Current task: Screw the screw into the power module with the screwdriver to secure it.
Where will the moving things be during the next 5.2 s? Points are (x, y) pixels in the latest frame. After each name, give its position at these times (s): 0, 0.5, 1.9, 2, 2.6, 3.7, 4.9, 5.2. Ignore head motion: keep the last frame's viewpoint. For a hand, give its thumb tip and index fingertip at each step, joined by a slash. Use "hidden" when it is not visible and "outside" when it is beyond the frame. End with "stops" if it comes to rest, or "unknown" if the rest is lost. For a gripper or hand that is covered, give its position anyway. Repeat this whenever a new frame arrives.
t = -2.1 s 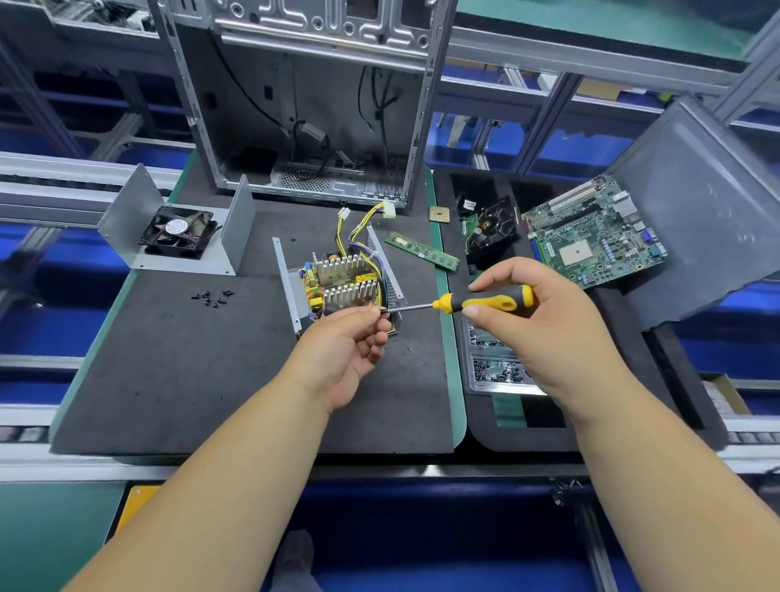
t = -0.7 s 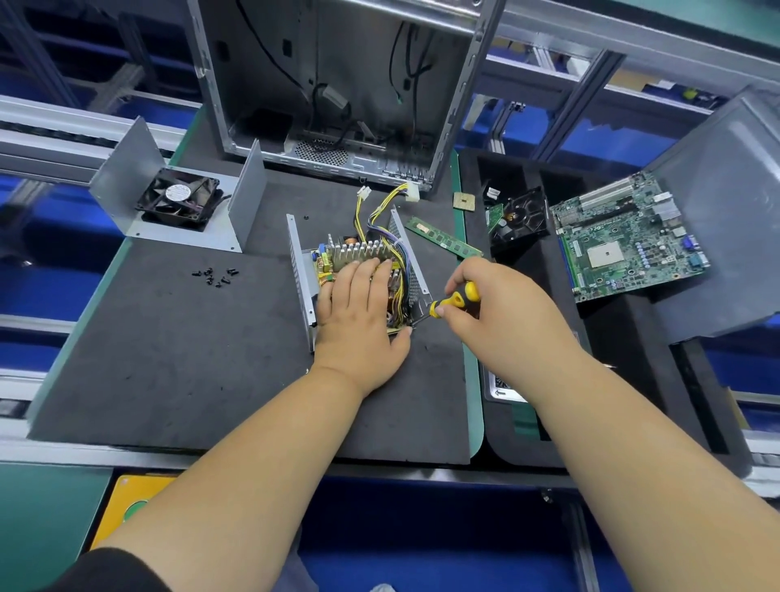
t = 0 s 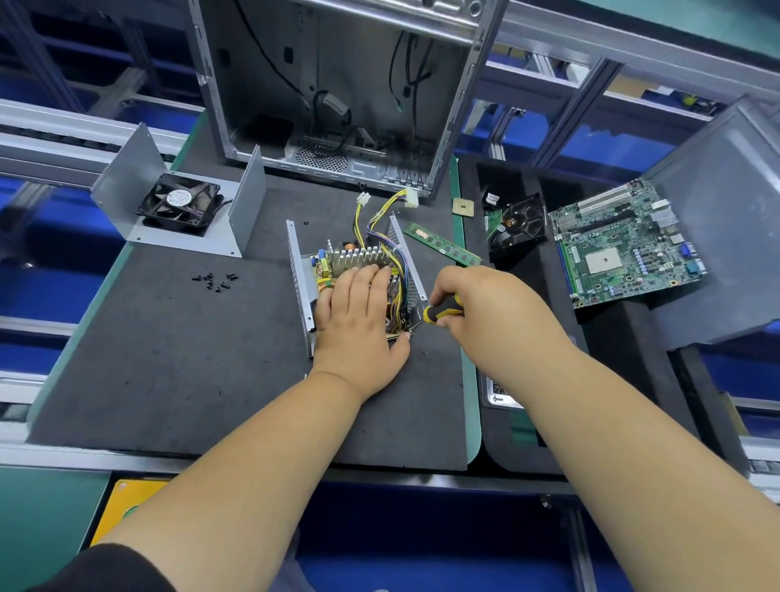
yellow and black screwdriver: (439, 310) (445, 302) (439, 304) (441, 305) (448, 319) (440, 325) (530, 343) (536, 354)
left hand: (401, 334)/(377, 271) (401, 335)/(377, 271) (400, 337)/(376, 274) (401, 337)/(377, 274) (399, 337)/(376, 274) (401, 338)/(378, 275) (419, 322)/(433, 327) (426, 339)/(437, 345)
right hand: (442, 316)/(433, 301) (420, 303)/(455, 306) (431, 301)/(450, 295) (426, 302)/(459, 303) (438, 305)/(468, 310) (438, 328)/(443, 315) (564, 342)/(553, 336) (556, 352)/(567, 346)

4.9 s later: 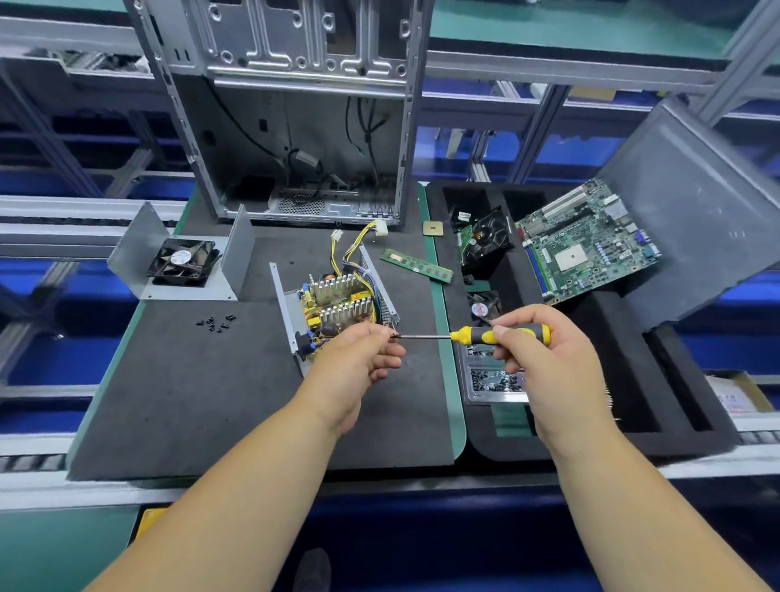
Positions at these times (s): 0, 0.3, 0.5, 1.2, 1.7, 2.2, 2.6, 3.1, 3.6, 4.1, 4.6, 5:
yellow and black screwdriver: (473, 336) (479, 344) (471, 343) (404, 304) (391, 304) (389, 307) (391, 309) (392, 308) (391, 314) (390, 318) (387, 312) (390, 318)
left hand: (386, 332)/(398, 335) (394, 346)/(404, 350) (389, 347)/(398, 349) (391, 363)/(360, 301) (385, 350)/(359, 300) stops
right hand: (498, 330)/(492, 327) (497, 340)/(501, 333) (486, 346)/(491, 335) (407, 299)/(404, 292) (389, 298)/(387, 292) (389, 305)/(386, 298) (398, 307)/(386, 304) (379, 307)/(407, 293) (376, 283)/(383, 274) (379, 295)/(401, 284) (379, 311)/(393, 293) (377, 302)/(405, 290)

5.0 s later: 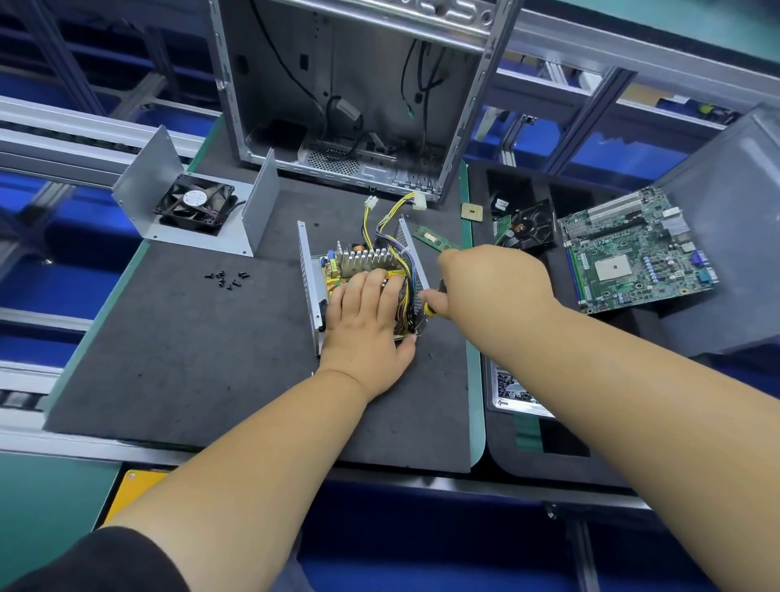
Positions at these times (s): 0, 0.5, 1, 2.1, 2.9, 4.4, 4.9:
right hand: (418, 287)/(453, 278) (415, 281)/(444, 268) (428, 277)/(427, 259) (423, 289)/(454, 280) stops

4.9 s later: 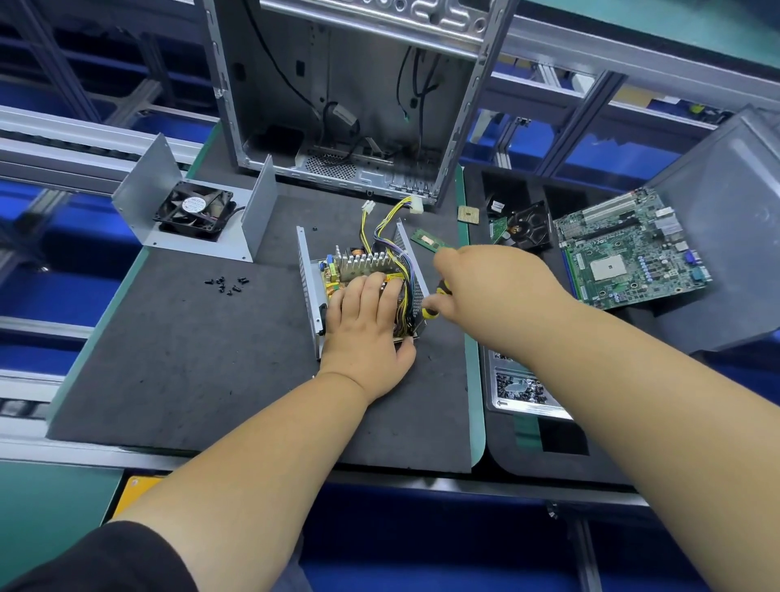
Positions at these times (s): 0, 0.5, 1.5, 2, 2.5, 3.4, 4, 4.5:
yellow and black screwdriver: (433, 308) (425, 308) (430, 304) (423, 306) (425, 304) (423, 313) (442, 332) (635, 349)
open power supply module with wires: (363, 294) (363, 294) (363, 294) (363, 294) (363, 294) (363, 294) (363, 294) (378, 302)
left hand: (405, 340)/(388, 281) (403, 343)/(388, 281) (402, 342)/(389, 282) (403, 342)/(388, 282) (403, 342)/(388, 281) (402, 343)/(388, 282) (411, 341)/(391, 280) (392, 316)/(378, 254)
right hand: (421, 288)/(453, 277) (412, 281)/(441, 270) (426, 291)/(425, 270) (417, 287)/(426, 271) (422, 283)/(430, 266) (416, 292)/(440, 278) (426, 287)/(449, 286) (527, 314)/(522, 312)

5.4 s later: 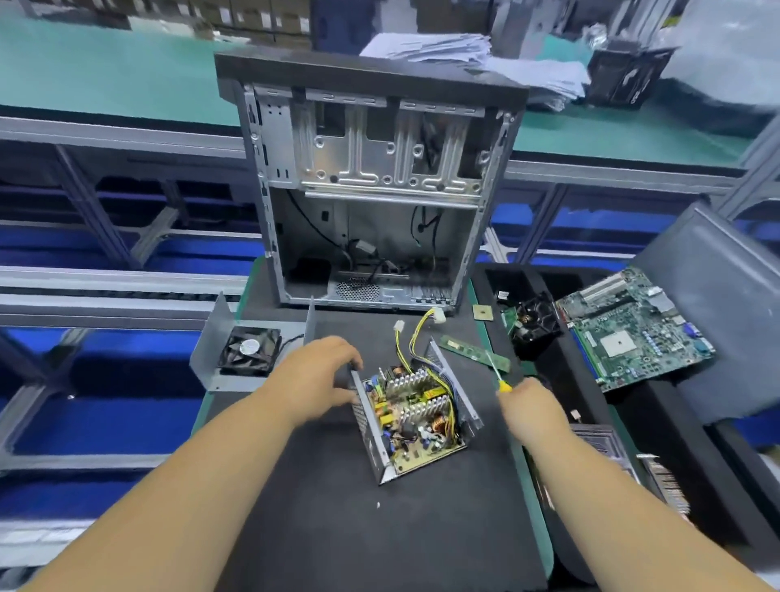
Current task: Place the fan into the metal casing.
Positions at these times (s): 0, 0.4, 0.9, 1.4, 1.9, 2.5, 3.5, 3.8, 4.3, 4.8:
yellow and black screwdriver: (505, 387) (519, 425) (534, 437) (534, 437) (534, 437) (534, 437) (534, 437) (534, 437) (534, 437) (515, 420)
left hand: (359, 398)/(360, 367) (361, 419)/(354, 393) (363, 426)/(358, 396) (366, 414)/(357, 392) (379, 428)/(362, 408) (379, 434)/(362, 416) (367, 440)/(359, 427) (392, 452)/(375, 441) (390, 379)/(382, 380) (292, 344)/(299, 343)
right hand: (503, 391)/(513, 399) (511, 419)/(523, 415) (413, 367)/(411, 353) (421, 367)/(427, 365) (477, 362)/(477, 359) (493, 385)/(500, 365) (450, 368)/(438, 348) (431, 342)/(412, 330) (456, 359)/(452, 345) (495, 423)/(515, 409)

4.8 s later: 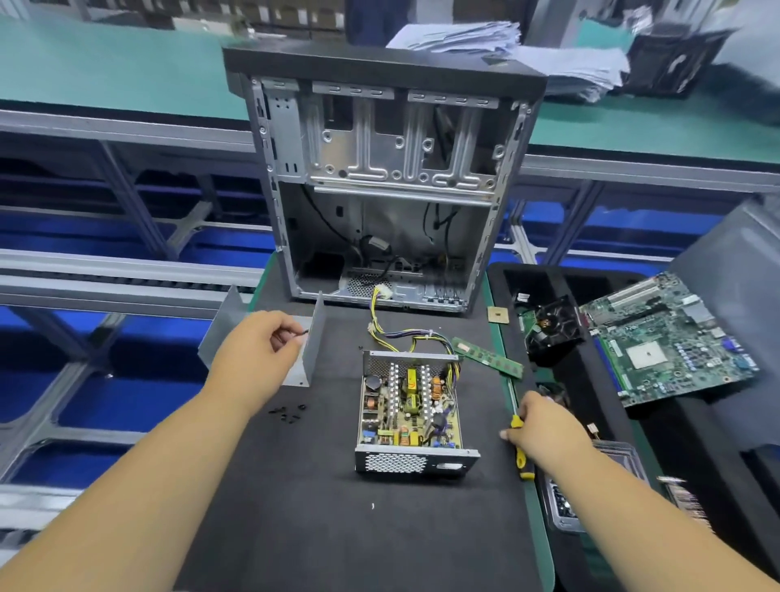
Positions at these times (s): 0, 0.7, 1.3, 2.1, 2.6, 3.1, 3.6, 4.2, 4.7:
yellow and black screwdriver: (519, 431) (521, 376) (489, 374) (657, 386) (437, 363) (405, 333) (404, 334) (510, 333) (663, 375)
small black screw: hidden hidden hidden hidden hidden hidden (268, 404) (354, 325) (427, 341)
left hand: (294, 340)/(301, 338) (271, 399)/(287, 399) (266, 410)/(273, 410) (315, 361)/(324, 359) (287, 401)/(290, 400) (270, 412)/(285, 405) (267, 405)/(273, 406) (340, 322)/(335, 322) (415, 336)/(424, 336)
right hand: (502, 432)/(525, 419) (514, 365)/(513, 365) (486, 364)/(483, 360) (557, 348)/(547, 338) (450, 355)/(449, 351) (425, 335)/(424, 332) (420, 336)/(419, 333) (473, 318)/(473, 314) (548, 338)/(549, 341)

